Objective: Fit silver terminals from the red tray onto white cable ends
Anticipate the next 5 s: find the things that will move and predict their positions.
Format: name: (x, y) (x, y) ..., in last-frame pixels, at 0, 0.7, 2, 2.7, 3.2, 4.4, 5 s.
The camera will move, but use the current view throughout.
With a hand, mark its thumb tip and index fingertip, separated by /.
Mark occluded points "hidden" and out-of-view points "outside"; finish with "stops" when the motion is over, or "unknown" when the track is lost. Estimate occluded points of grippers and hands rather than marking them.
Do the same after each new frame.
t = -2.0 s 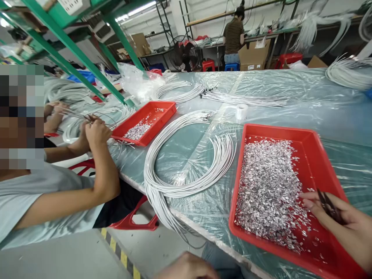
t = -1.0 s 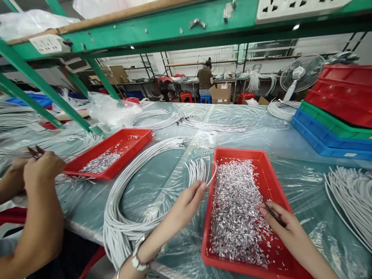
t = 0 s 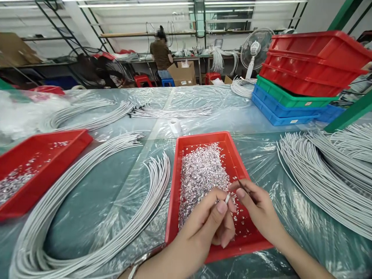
dark metal thread snips: (246, 191) (237, 205) (232, 209) (234, 210) (234, 208) (242, 201) (242, 199)
white cable: (227, 199) (222, 205) (222, 209) (223, 210) (220, 207) (222, 207) (225, 211)
left hand: (226, 202)/(232, 219) (217, 205)/(222, 219) (217, 212)/(225, 208) (217, 213)/(226, 210) (216, 210)/(225, 206) (217, 212)/(226, 211) (222, 214)/(224, 231)
right hand: (235, 189)/(230, 192) (229, 214)/(224, 201) (221, 217)/(217, 205) (221, 218)/(218, 210) (222, 213)/(221, 211) (225, 208)/(226, 209) (226, 213)/(230, 212)

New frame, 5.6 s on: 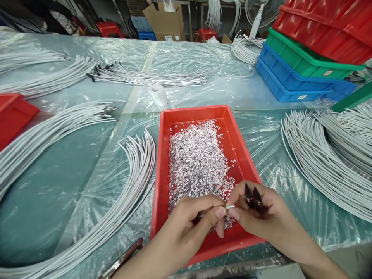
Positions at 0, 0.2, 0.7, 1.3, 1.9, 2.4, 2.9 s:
dark metal thread snips: (254, 200) (254, 199) (253, 194) (250, 194) (251, 196) (247, 191) (250, 184)
white cable: (228, 208) (227, 206) (226, 206) (223, 207) (222, 210) (225, 230) (209, 229)
left hand: (225, 209)/(227, 236) (223, 207)/(226, 232) (221, 209)/(221, 228) (223, 204)/(222, 230) (221, 205)/(219, 238) (227, 219)/(212, 257) (230, 229)/(229, 246)
right hand: (228, 210)/(231, 212) (229, 206)/(230, 210) (228, 203)/(233, 210) (226, 203)/(231, 212) (226, 207)/(232, 213) (223, 202)/(228, 209) (226, 185)/(241, 197)

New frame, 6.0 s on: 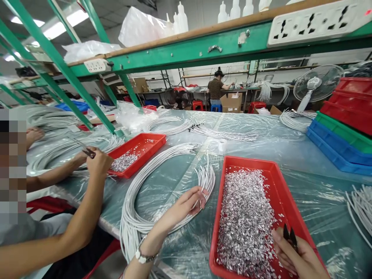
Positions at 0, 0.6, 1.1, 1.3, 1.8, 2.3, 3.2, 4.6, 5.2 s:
dark metal thread snips: hidden (295, 239) (286, 240) (283, 241) (281, 241) (278, 237) (275, 237) (278, 243) (295, 253)
white cable: (205, 180) (206, 223) (215, 223) (217, 222) (217, 223) (220, 218) (219, 214) stops
left hand: (204, 190)/(210, 198) (261, 222)/(265, 240) (256, 227)/(259, 247) (258, 227)/(262, 247) (264, 237)/(270, 250) (267, 232)/(271, 235) (256, 236)/(266, 238) (251, 234)/(264, 226) (252, 233)/(264, 231)

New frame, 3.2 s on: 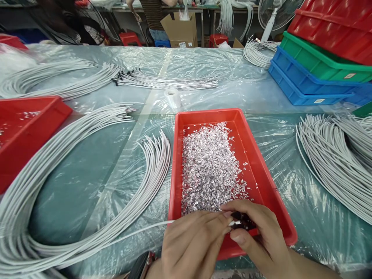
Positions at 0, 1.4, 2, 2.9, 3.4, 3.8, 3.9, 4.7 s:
dark metal thread snips: (244, 221) (247, 217) (269, 230) (260, 209) (255, 209) (252, 209) (252, 209) (264, 233)
white cable: (152, 226) (145, 233) (153, 223) (162, 218) (166, 222) (165, 222) (165, 222) (149, 242)
left hand: (218, 226)/(231, 224) (212, 225)/(228, 214) (214, 220)/(229, 211) (223, 256)/(239, 224) (222, 253)/(241, 232) unknown
right hand: (232, 233)/(225, 214) (231, 220)/(223, 209) (241, 218)/(232, 210) (238, 221)/(251, 230) (242, 229)/(249, 232) (240, 227)/(249, 236) (236, 223)/(245, 232) (236, 218)/(238, 222)

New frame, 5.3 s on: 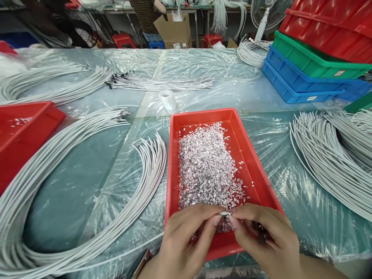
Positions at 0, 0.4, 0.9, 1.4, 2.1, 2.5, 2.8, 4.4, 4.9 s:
dark metal thread snips: (259, 231) (260, 235) (259, 236) (259, 231) (260, 235) (260, 237) (260, 237) (263, 191) (259, 194)
white cable: (146, 243) (148, 240) (148, 235) (148, 234) (150, 234) (150, 233) (151, 231) outside hidden
left hand: (215, 216)/(226, 213) (214, 217)/(224, 213) (213, 218)/(223, 213) (210, 222)/(222, 213) (212, 226)/(222, 214) (214, 226)/(223, 213) (213, 226)/(222, 215) outside unknown
right hand: (236, 216)/(233, 225) (238, 219)/(232, 227) (237, 219)/(232, 226) (233, 216)/(232, 216) (235, 215)/(231, 216) (234, 218)/(230, 220) (233, 216)/(228, 217) (246, 187)/(243, 190) unknown

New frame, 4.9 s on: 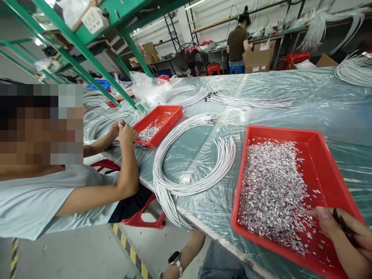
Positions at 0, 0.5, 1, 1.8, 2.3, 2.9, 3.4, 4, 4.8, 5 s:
dark metal thread snips: (349, 224) (341, 225) (334, 225) (338, 230) (314, 222) (304, 223) (302, 223) (304, 224) (309, 227) (309, 227)
white cable: hidden hidden (213, 192) (225, 201) (229, 195) (229, 195) (229, 197) (229, 196) (233, 196) (234, 195)

